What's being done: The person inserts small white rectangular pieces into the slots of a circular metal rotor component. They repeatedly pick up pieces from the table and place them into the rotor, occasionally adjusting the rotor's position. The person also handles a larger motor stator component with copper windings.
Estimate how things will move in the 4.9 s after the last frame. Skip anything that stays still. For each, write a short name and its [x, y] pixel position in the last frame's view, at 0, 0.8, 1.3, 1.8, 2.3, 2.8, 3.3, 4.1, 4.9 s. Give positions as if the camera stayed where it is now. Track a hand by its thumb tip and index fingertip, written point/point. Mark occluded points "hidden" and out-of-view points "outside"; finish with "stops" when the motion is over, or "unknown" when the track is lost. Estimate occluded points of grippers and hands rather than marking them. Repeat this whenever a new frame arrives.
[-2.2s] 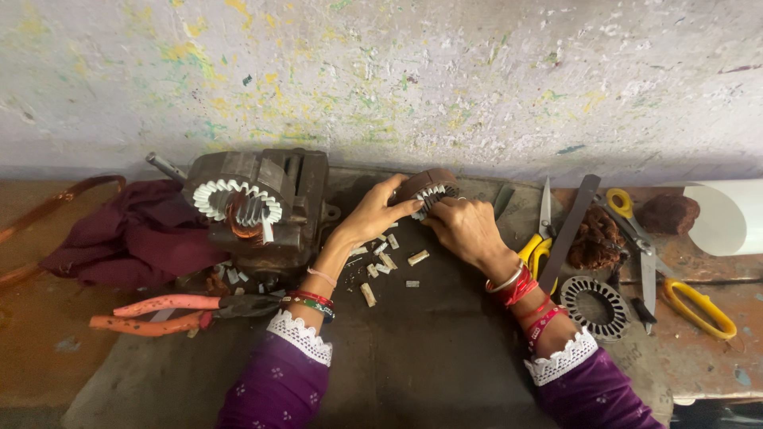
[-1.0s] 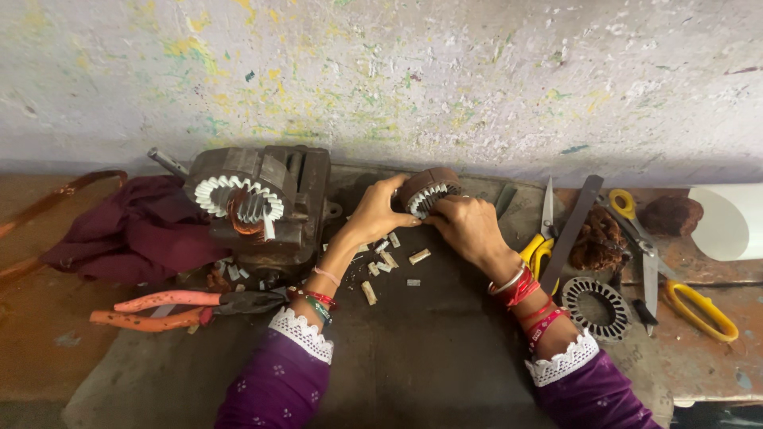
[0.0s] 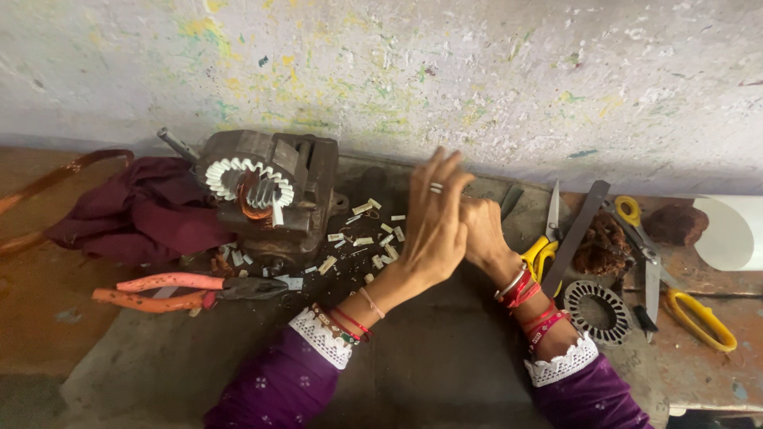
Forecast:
large stator with copper windings: [249, 175] [249, 175] [249, 175] [249, 175] [251, 168] [242, 173] [237, 130] [249, 106] [249, 103]
dark metal motor housing with shaft: [294, 211] [294, 211] [294, 211] [294, 211] [294, 211] [283, 220] [271, 213] [277, 193] [275, 191]
left hand: [455, 210]/[468, 174] [430, 172]/[435, 159] [426, 170]/[442, 150] [199, 129]/[213, 122] [206, 186]/[231, 167] [229, 175]/[235, 163] [219, 133]/[233, 145] [230, 105]/[239, 125] [231, 105]/[238, 124]
right hand: [441, 220]/[443, 208] [436, 211]/[435, 208] [425, 223]/[424, 215] [413, 218]/[412, 212] [404, 219]/[401, 212] [346, 258]/[345, 252] [304, 329]/[292, 319] [215, 278]/[230, 265] [261, 292]/[255, 270]

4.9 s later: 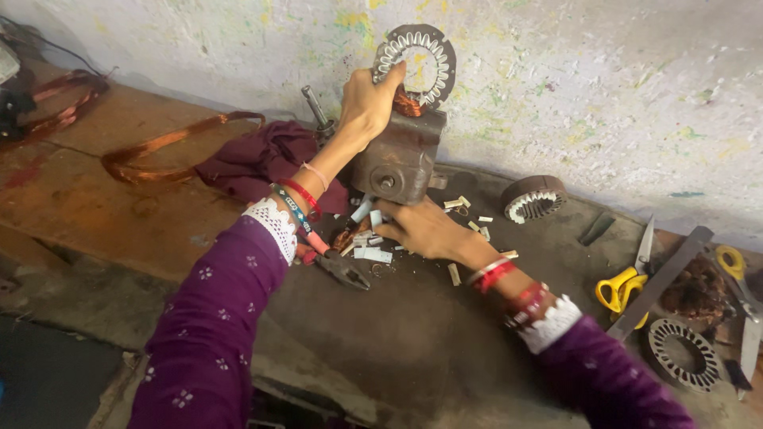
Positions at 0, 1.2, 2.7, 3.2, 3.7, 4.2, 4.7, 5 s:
white rectangular insulation piece: [376, 219] [416, 234] [539, 249] stops
right hand: [379, 231]/[375, 213] [424, 232]/[422, 229] [360, 218]/[369, 216] [431, 248]/[423, 230] [405, 237]/[405, 231] [405, 254]/[406, 244] [437, 238]/[430, 221] [427, 252]/[426, 238]

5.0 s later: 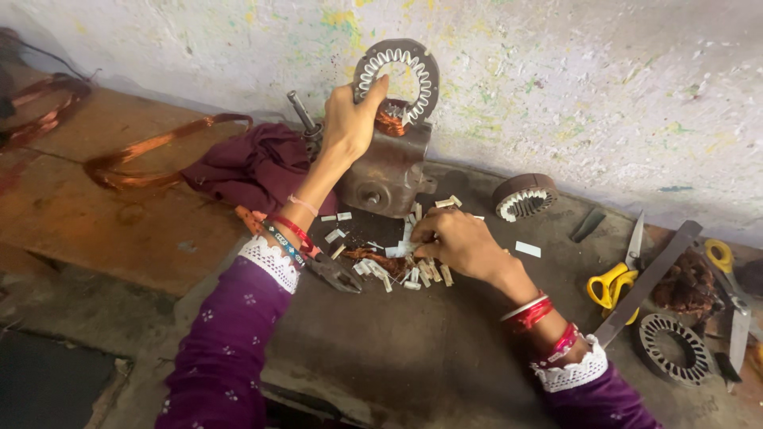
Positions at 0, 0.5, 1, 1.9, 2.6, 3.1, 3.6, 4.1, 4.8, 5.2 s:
large stator with copper windings: [396, 83] [393, 96] [391, 109] [384, 127] stops
dark metal motor housing with shaft: [386, 169] [386, 178] [384, 188] [384, 197] stops
white rectangular insulation piece: [408, 247] [420, 237] [446, 239] [517, 242] stops
white rectangular insulation piece: hidden hidden [435, 226] hidden [431, 251] [435, 251] [439, 251] [505, 250] stops
left hand: [385, 80]/[378, 98] [381, 92]/[376, 105] [379, 104]/[376, 113] [372, 121]/[374, 124] [368, 123]/[373, 124] stops
right hand: [419, 255]/[417, 242] [425, 244]/[422, 230] [444, 236]/[430, 207] [422, 243]/[422, 230] [425, 235]/[427, 226] [422, 250]/[426, 227] [430, 240]/[425, 228] [512, 221]/[513, 212] [409, 250]/[409, 239] [418, 249]/[420, 243]

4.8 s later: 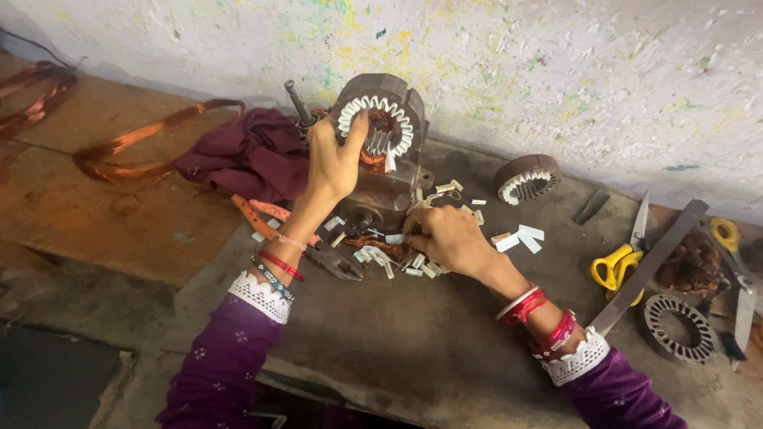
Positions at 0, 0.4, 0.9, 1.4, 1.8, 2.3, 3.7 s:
white rectangular insulation piece: [396, 238] [404, 241] [424, 231] [423, 234] [472, 235] [536, 236] [528, 237]
right hand: [411, 243]/[410, 231] [419, 242]/[422, 236] [432, 227]/[433, 209] [429, 235]/[426, 216] [431, 217]/[439, 217] [515, 213]/[511, 200] [386, 264]/[363, 236]

